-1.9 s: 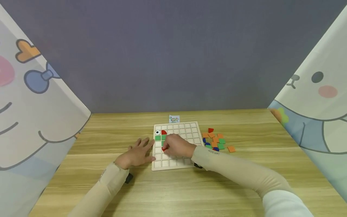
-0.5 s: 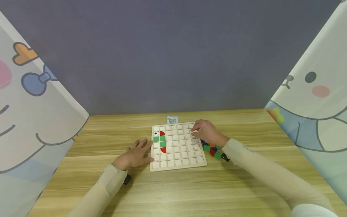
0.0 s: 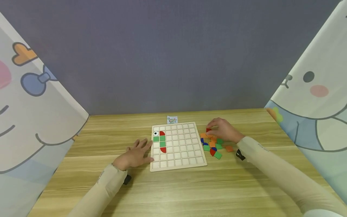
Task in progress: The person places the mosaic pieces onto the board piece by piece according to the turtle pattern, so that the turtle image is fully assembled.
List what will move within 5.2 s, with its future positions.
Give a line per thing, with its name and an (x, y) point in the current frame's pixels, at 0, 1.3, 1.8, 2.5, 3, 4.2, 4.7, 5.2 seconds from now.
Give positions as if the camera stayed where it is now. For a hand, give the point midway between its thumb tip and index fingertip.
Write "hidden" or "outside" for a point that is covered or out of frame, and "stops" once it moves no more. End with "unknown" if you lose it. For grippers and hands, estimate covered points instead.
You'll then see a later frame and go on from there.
green square tile: (220, 141) (220, 141) (224, 140) (217, 136) (180, 134) (169, 135) (171, 136) (178, 133)
right hand: (207, 133) (223, 146) (227, 145) (220, 139) (182, 137) (168, 138) (170, 139) (179, 136)

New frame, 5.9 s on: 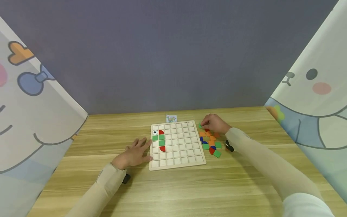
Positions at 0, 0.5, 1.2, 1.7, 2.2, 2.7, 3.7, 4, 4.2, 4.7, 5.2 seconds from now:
red quarter-circle tile: hidden (208, 129) (208, 129) (208, 128) (208, 129) (206, 127) (169, 142) (168, 143) (168, 144) (168, 144) (169, 138)
right hand: (202, 128) (209, 131) (209, 133) (210, 130) (209, 132) (206, 130) (167, 147) (166, 148) (166, 147) (167, 148) (168, 142)

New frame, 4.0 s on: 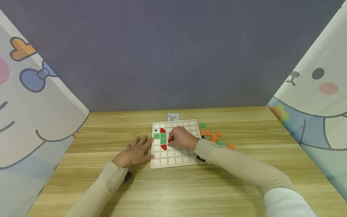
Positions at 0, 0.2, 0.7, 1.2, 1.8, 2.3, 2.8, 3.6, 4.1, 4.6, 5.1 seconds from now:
orange square tile: (219, 134) (219, 134) (219, 134) (219, 134) (219, 134) (219, 134) (219, 134) (219, 134) (219, 134) (208, 133) (181, 138)
right hand: (167, 147) (168, 146) (168, 146) (170, 140) (169, 139) (172, 139) (178, 133) (215, 137) (220, 137) (209, 136) (181, 143)

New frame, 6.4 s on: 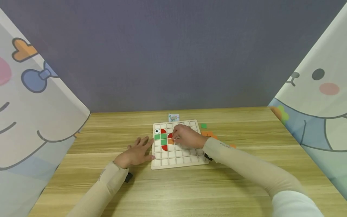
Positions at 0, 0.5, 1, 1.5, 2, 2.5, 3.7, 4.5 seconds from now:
orange square tile: (210, 133) (210, 133) (211, 133) (212, 130) (207, 130) (187, 138) (171, 147) (171, 148)
right hand: (173, 143) (197, 137) (212, 139) (213, 133) (207, 133) (187, 141) (170, 153) (190, 138)

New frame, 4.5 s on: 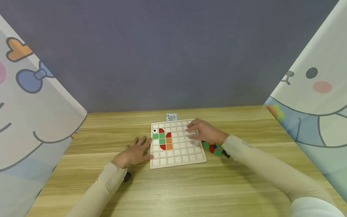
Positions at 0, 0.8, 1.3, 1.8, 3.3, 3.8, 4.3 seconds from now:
green square tile: hidden (202, 125) (203, 127) (189, 128) (175, 134) stops
right hand: (188, 136) (204, 130) (205, 130) (190, 131) (178, 137) (201, 135) (212, 140)

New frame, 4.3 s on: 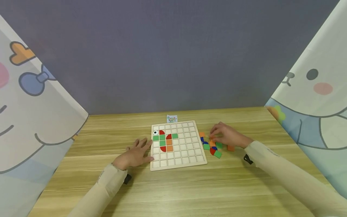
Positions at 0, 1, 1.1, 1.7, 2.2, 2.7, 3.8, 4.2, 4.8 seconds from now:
orange square tile: (213, 139) (213, 135) (212, 135) (196, 137) (182, 141) (175, 142) stops
right hand: (212, 142) (216, 140) (216, 140) (198, 141) (182, 145) (175, 146) stops

